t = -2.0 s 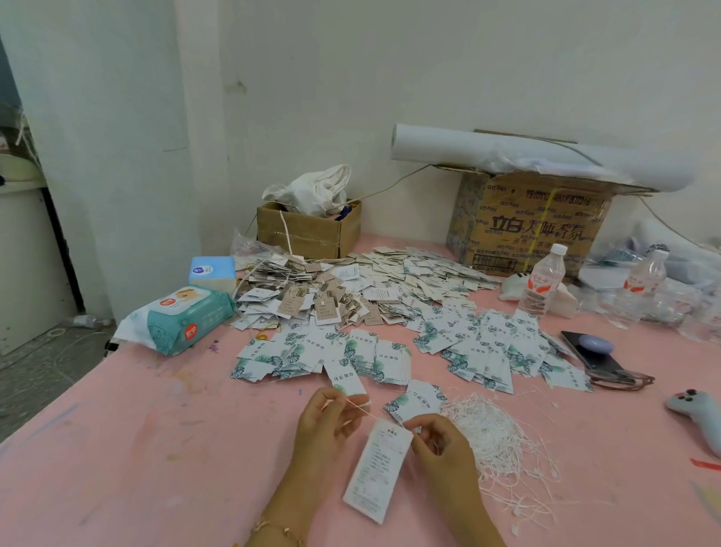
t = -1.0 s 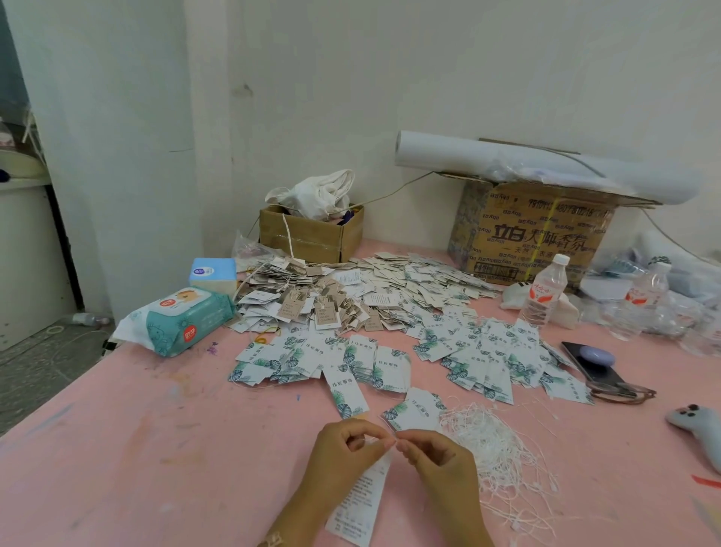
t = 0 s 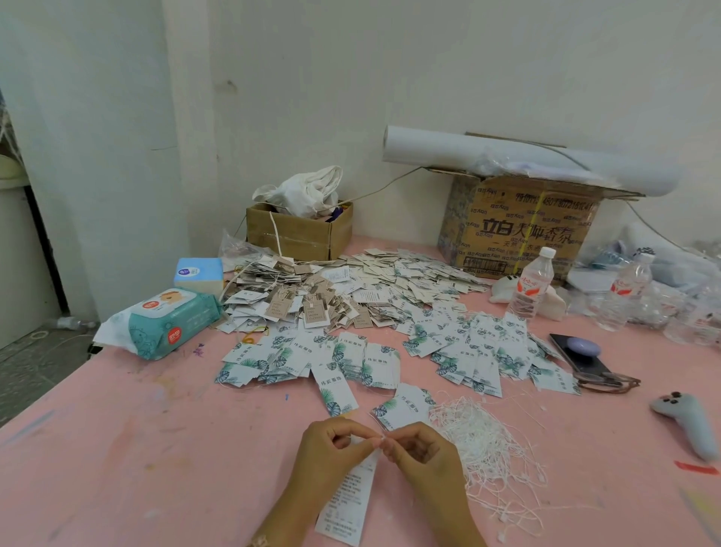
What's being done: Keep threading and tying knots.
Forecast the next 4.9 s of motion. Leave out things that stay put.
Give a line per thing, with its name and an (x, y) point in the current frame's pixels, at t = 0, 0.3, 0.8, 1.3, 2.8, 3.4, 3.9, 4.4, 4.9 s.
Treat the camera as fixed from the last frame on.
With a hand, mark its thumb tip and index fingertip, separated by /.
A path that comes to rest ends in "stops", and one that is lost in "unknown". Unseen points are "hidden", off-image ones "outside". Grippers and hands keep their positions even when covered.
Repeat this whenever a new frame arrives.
white leaf-print hang tag with text on back: (349, 496) (350, 499) (351, 502) (370, 438) (398, 411) (392, 415) (414, 408) stops
white leaf-print hang tag: (335, 389) (335, 389) (335, 389) (335, 389) (335, 389) (335, 389) (335, 389) (315, 409) (305, 406)
white leaf-print hang tag: hidden hidden hidden hidden hidden hidden hidden (336, 354) (337, 383)
thin white string: (381, 441) (383, 446) (379, 434) (329, 400) hidden hidden hidden hidden hidden
left hand: (380, 436)/(381, 435) (387, 446)/(381, 438) (375, 433)/(377, 436) (314, 392)/(326, 386) (320, 405)/(328, 398) (321, 413)/(327, 403) (323, 414)/(332, 405) (301, 410)/(308, 395) (303, 425)/(272, 371)
right hand: (379, 446)/(385, 444) (383, 450)/(384, 446) (380, 446)/(381, 432) (385, 438)/(364, 432) (392, 424)/(408, 378) (369, 434)/(381, 393) (428, 401)/(423, 377) (335, 417)/(319, 395) (331, 391)/(357, 375)

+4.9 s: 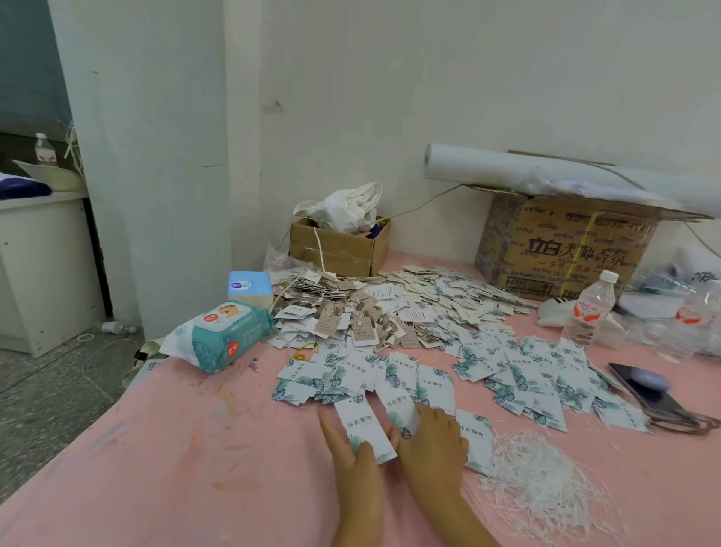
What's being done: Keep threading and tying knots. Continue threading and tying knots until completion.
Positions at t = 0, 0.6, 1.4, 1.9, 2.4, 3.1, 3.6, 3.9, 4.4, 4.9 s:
white leaf-print hang tag: (365, 430) (381, 430) (384, 430) (386, 430) (400, 440) (415, 443) (427, 460) (410, 449) stops
white leaf-print hang tag: (398, 408) (416, 401) (430, 365) (424, 368) (427, 428) (452, 446) (434, 452) (415, 445) stops
thin white string: hidden hidden hidden hidden hidden hidden hidden hidden (516, 477) (518, 427)
left hand: (365, 451)/(334, 392) (377, 455)/(390, 410) (378, 452)/(396, 410) (380, 450)/(396, 410) (417, 445)/(415, 442) (434, 458)/(429, 473) (422, 447)/(434, 432) (408, 442)/(420, 428) (402, 457)/(422, 437) (410, 448)/(426, 415)
right hand: (391, 416)/(415, 399) (406, 410)/(420, 399) (433, 363)/(442, 363) (437, 364)/(429, 385) (430, 449)/(433, 458) (440, 460)/(448, 435) (428, 459)/(453, 416) (451, 455)/(451, 422) (525, 466)/(523, 468) (532, 407)/(525, 410)

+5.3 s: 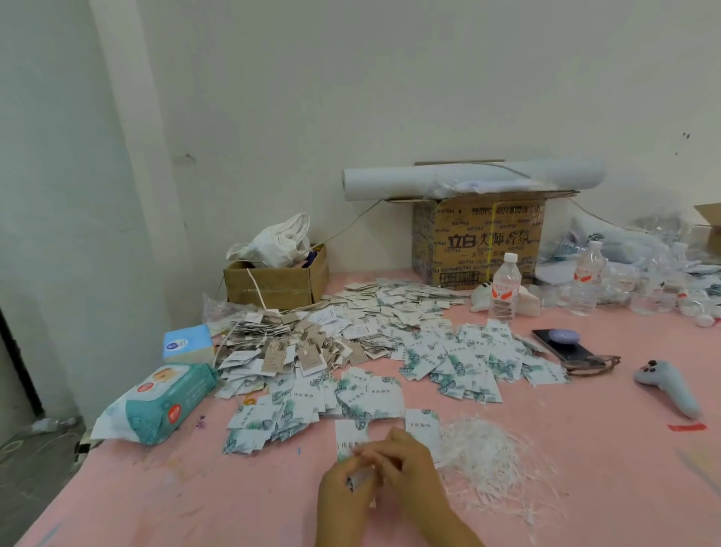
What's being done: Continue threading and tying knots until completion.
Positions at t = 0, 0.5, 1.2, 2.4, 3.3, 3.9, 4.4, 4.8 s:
white leaf-print hang tag: (351, 447) (345, 453) (352, 455) (356, 461) (371, 468) (381, 472) (392, 481) (389, 481)
white leaf-print hang tag: (351, 442) (343, 446) (351, 448) (356, 451) (370, 458) (381, 465) (392, 475) (388, 476)
thin white string: (360, 453) (390, 447) (402, 471) (393, 451) (402, 454) (430, 445) (428, 446) (421, 455)
left hand: (385, 463)/(392, 456) (361, 454)/(375, 461) (375, 459)/(383, 457) (377, 460)/(385, 465) (376, 463)/(397, 475) (385, 467)/(372, 416) (394, 475)/(401, 451) (394, 476)/(399, 449)
right hand: (366, 454)/(351, 449) (412, 442)/(402, 450) (452, 445)/(450, 416) (405, 439)/(406, 453) (375, 468)/(374, 442) (408, 445)/(408, 446) (407, 448)/(406, 451) (399, 454)/(399, 452)

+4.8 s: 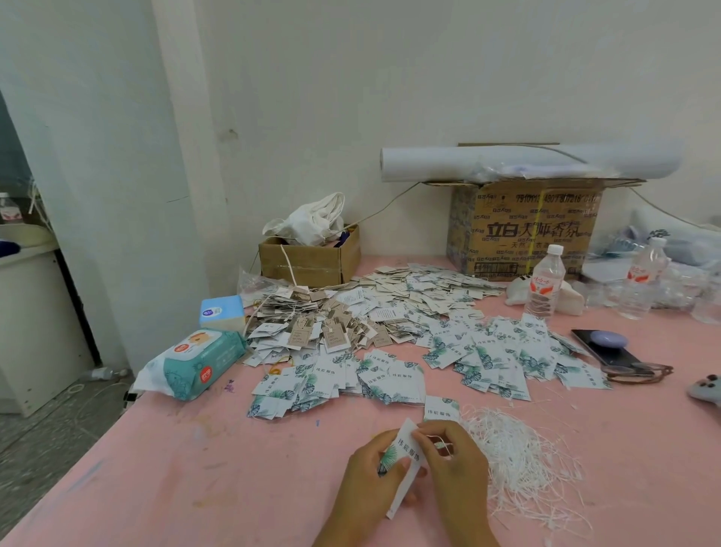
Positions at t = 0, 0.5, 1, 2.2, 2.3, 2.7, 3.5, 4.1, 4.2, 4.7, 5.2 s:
white leaf-print hang tag: (402, 464) (403, 466) (398, 472) (381, 480) (379, 475) (368, 471) (404, 485) stops
white leaf-print hang tag: (402, 458) (403, 461) (398, 472) (381, 480) (379, 475) (371, 469) (404, 485) stops
thin white string: (437, 442) (442, 436) (445, 437) (413, 448) (403, 442) (392, 436) (404, 450) stops
left hand: (408, 459)/(415, 434) (411, 462)/(418, 430) (388, 433)/(411, 437) (385, 453)/(390, 453) (378, 445)/(380, 449) (343, 425)/(350, 430) (399, 452)/(398, 449) (405, 455)/(400, 458) (404, 454)/(397, 459) (401, 450)/(399, 454) (393, 449)/(396, 457)
right hand: (415, 439)/(415, 437) (418, 442)/(419, 429) (421, 443)/(421, 442) (403, 453)/(405, 451) (406, 447)/(408, 445) (418, 440)/(417, 436) (412, 450)/(417, 445) (406, 452)/(409, 445) stops

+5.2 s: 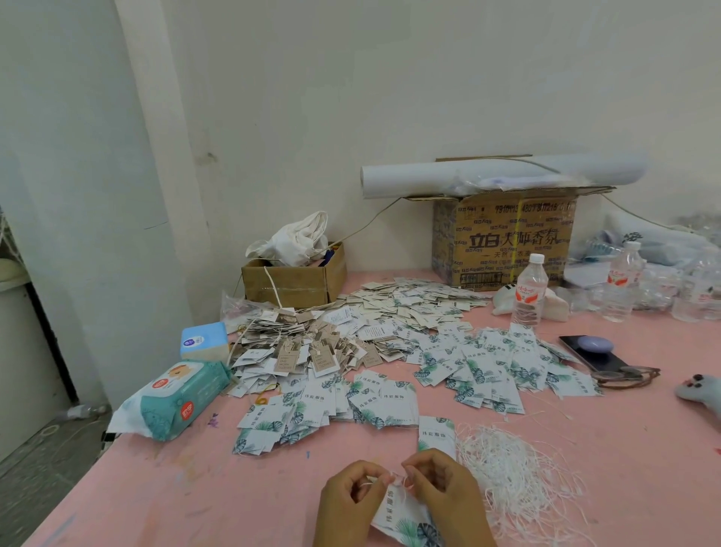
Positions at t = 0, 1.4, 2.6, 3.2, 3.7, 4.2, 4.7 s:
right hand: (405, 476)/(404, 474) (405, 474)/(405, 471) (395, 488)/(396, 482) (395, 485)/(399, 482) (392, 482)/(397, 482) (393, 480)/(398, 480) (395, 477)/(400, 479)

